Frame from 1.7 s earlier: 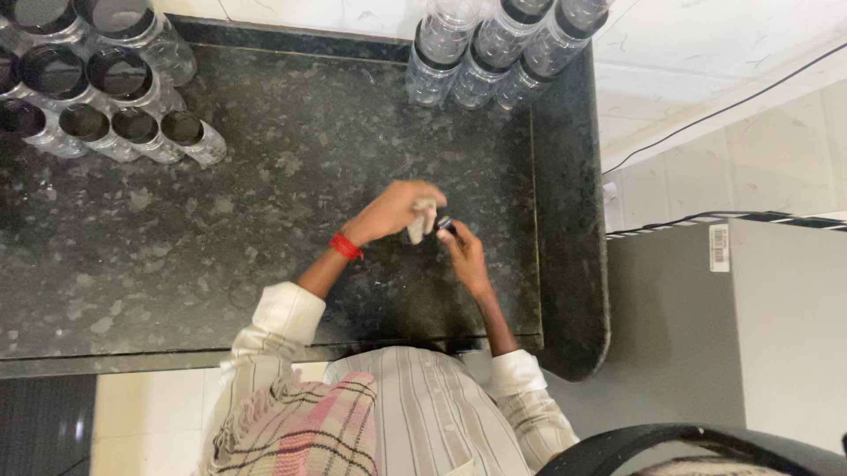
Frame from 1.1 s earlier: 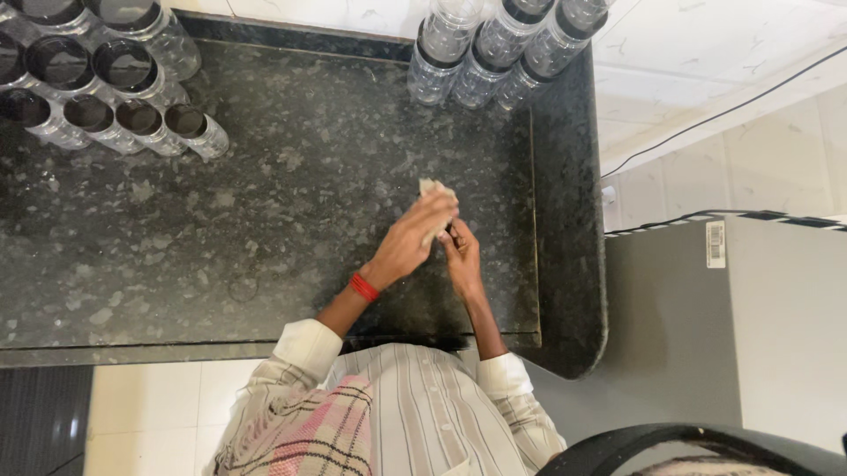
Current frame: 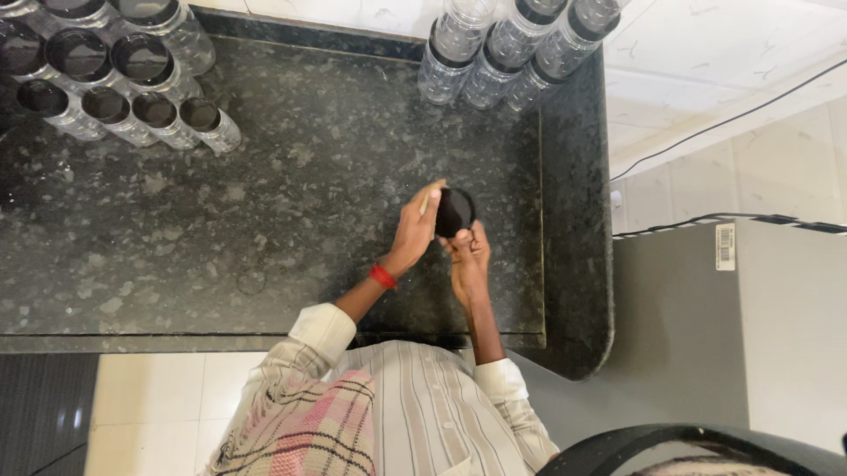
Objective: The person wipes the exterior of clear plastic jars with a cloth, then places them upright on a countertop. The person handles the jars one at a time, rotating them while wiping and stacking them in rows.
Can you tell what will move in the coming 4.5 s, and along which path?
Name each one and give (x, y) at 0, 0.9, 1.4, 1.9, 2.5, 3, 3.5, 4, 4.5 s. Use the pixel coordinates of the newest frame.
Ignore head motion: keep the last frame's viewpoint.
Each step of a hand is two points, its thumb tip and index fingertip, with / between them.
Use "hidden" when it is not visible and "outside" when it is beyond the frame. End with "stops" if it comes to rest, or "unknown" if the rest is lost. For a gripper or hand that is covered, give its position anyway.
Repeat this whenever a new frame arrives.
black jar lid: (453, 213) (450, 222) (456, 213) (466, 209) (464, 217) (464, 216) (471, 205) (478, 195) (482, 193)
small beige cloth: (426, 204) (434, 206) (435, 201) (420, 204) (456, 200) (452, 215) (460, 212) (474, 211) (482, 217)
left hand: (434, 195)/(442, 189) (442, 197)/(450, 195) (440, 192)/(444, 185) (419, 213)/(415, 196) (441, 224)/(460, 207) (445, 232)/(459, 220) (448, 231)/(467, 216) (461, 231)/(480, 215) (475, 236)/(489, 219)
right hand: (463, 230)/(456, 217) (447, 240)/(450, 237) (465, 232)/(461, 223) (488, 223)/(473, 215) (480, 224)/(468, 218) (481, 223)/(468, 221) (491, 215)/(479, 210) (502, 206)/(491, 206) (505, 212)/(492, 206)

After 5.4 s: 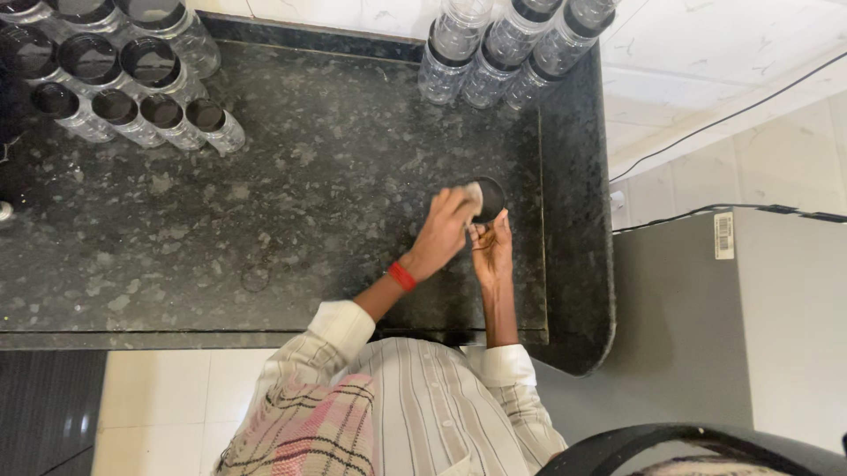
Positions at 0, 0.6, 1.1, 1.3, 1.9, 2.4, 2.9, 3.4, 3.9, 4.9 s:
small beige cloth: (471, 200) (463, 186) (481, 188) (461, 191) (470, 207) (470, 212) (471, 202) (487, 215) (461, 204) (463, 205)
left hand: (465, 220)/(478, 206) (465, 210)/(472, 188) (471, 226)/(485, 199) (456, 214)/(470, 194) (468, 228)/(477, 218) (460, 237)/(477, 218) (464, 224)/(478, 211) (483, 239)/(497, 216) (455, 228)/(469, 211) (458, 225)/(481, 201)

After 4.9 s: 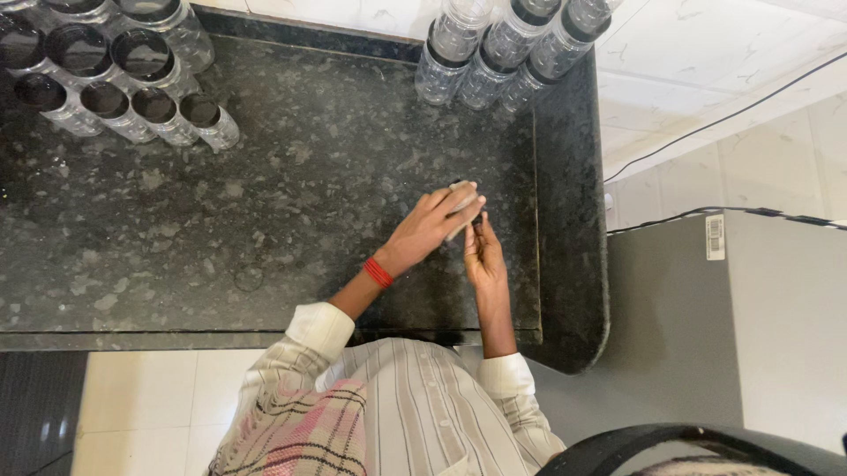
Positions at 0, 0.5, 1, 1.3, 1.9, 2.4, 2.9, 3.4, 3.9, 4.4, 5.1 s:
black jar lid: (471, 208) (461, 221) (460, 217) (449, 206) (452, 214) (445, 207) (462, 233) (459, 229) (458, 231) (455, 226) (463, 208)
small beige cloth: (462, 204) (454, 201) (450, 194) (435, 197) (447, 188) (462, 204) (461, 200) (453, 194) (458, 193) (454, 187) (448, 201)
left hand: (456, 224)/(480, 200) (453, 218)/(471, 200) (452, 238)/(467, 208) (430, 207)/(443, 170) (438, 209)/(455, 181) (457, 226)/(473, 206) (463, 227)/(477, 208) (460, 219)/(472, 203) (465, 221)/(475, 207) (459, 214)/(471, 195) (434, 219)/(442, 198)
right hand: (488, 215)/(480, 212) (451, 227)/(455, 213) (450, 227)/(449, 212) (452, 221)/(455, 211) (439, 232)/(443, 218) (481, 211)/(456, 200) (485, 213)/(463, 204) (488, 209)/(464, 198) (489, 211)/(456, 203) (479, 205)/(455, 198) (490, 196)/(462, 184)

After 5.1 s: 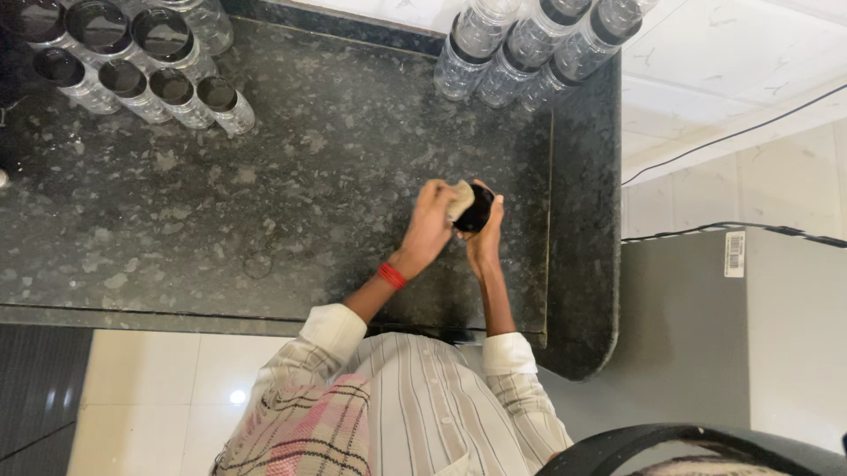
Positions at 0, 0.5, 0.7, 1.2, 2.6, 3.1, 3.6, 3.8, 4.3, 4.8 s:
small beige cloth: (459, 200) (462, 204) (471, 216) (448, 203) (455, 208) (455, 204) (455, 223) (453, 203) (463, 220) (468, 224)
left hand: (445, 217)/(454, 197) (452, 208)/(464, 192) (464, 225)/(479, 215) (445, 224)/(453, 201) (446, 216)/(463, 198) (457, 228)/(466, 202) (447, 230)/(461, 222) (441, 213)/(453, 200) (445, 235)/(464, 228) (472, 232)/(485, 218)
right hand: (502, 197)/(474, 183) (492, 196)/(460, 189) (495, 198)/(461, 195) (478, 196)/(454, 188) (484, 192)/(454, 193) (485, 193)/(454, 195) (490, 190)/(458, 181) (489, 193)/(459, 181) (505, 188)/(468, 181) (495, 189)/(461, 186)

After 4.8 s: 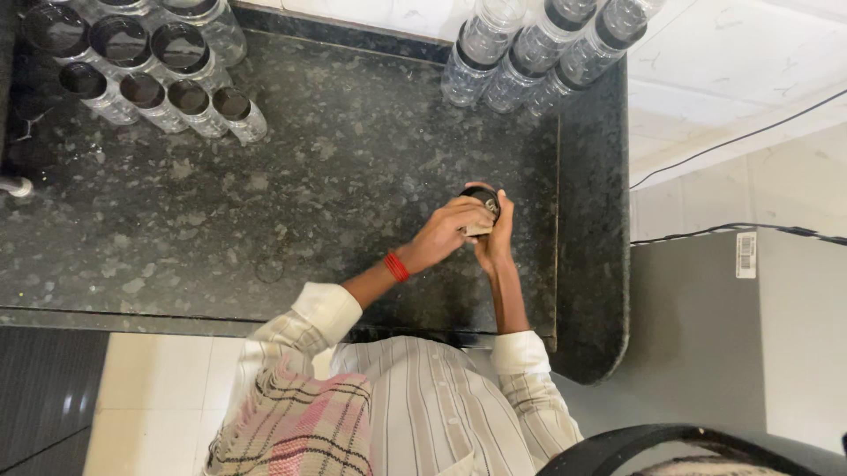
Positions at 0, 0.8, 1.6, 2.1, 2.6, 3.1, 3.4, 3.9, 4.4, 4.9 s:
black jar lid: (482, 205) (476, 201) (479, 216) (480, 227) (472, 208) (472, 211) (484, 198) (471, 192) (478, 209) (474, 219)
small beige cloth: (476, 225) (467, 222) (470, 208) (490, 208) (471, 191) (470, 187) (452, 212) (472, 220) (470, 201) (474, 212)
left hand: (481, 233)/(493, 220) (474, 222)/(472, 217) (467, 217)/(481, 195) (476, 223)/(496, 204) (460, 200)/(481, 175) (467, 185)/(477, 182) (456, 204)/(457, 192) (474, 228)/(490, 206) (456, 210)/(474, 174) (472, 207)/(484, 189)
right hand: (504, 191)/(470, 188) (499, 193)/(472, 186) (489, 208)/(464, 196) (504, 209)/(473, 197) (498, 210)/(475, 198) (488, 214)/(475, 195) (511, 210)/(496, 193) (497, 214)/(482, 203) (496, 218)/(484, 207) (477, 224)/(470, 206)

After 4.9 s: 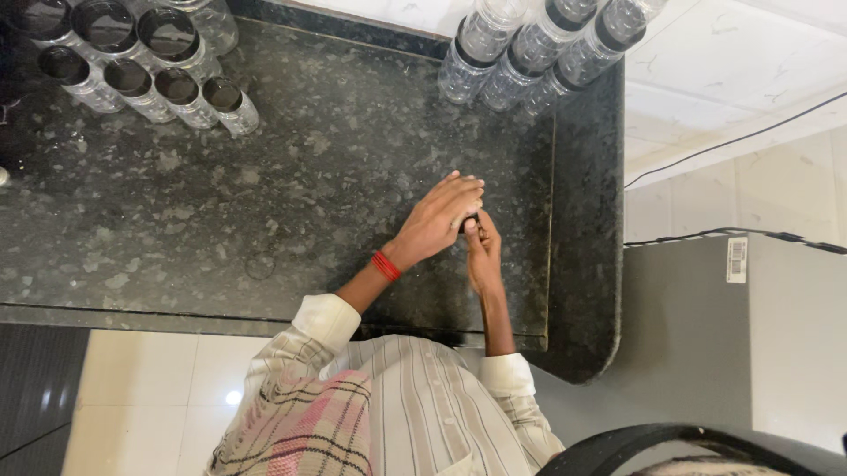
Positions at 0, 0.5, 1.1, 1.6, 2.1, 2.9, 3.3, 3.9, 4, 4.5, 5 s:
black jar lid: (467, 218) (460, 196) (448, 197) (452, 231) (479, 79) outside outside outside stops
small beige cloth: (467, 212) (448, 217) (439, 246) (418, 247) (445, 120) (484, 34) (486, 39) (357, 154) (317, 155) (255, 164) (287, 165)
small clear jar with black lid: (232, 106) (232, 106) (232, 106) (232, 106) (232, 106) (232, 106) (232, 106) (232, 106) (232, 106) (231, 113) (295, 117)
left hand: (465, 207)/(476, 189) (440, 194)/(457, 203) (439, 227)/(451, 229) (432, 229)/(432, 219) (447, 106)/(457, 99) (500, 5)/(505, 3) (502, 8)/outside (343, 149)/(348, 139) (293, 142)/(303, 146) (248, 141)/(208, 120) (287, 148)/(275, 110)
right hand: (470, 223)/(463, 205) (469, 218)/(466, 203) (450, 221)/(449, 204) (458, 239)/(457, 232) (498, 227)/(492, 215) (526, 181)/(517, 173) (512, 178)/(501, 172) (455, 188)/(444, 183) (441, 184)/(430, 181) (395, 196)/(386, 195) (421, 206)/(412, 204)

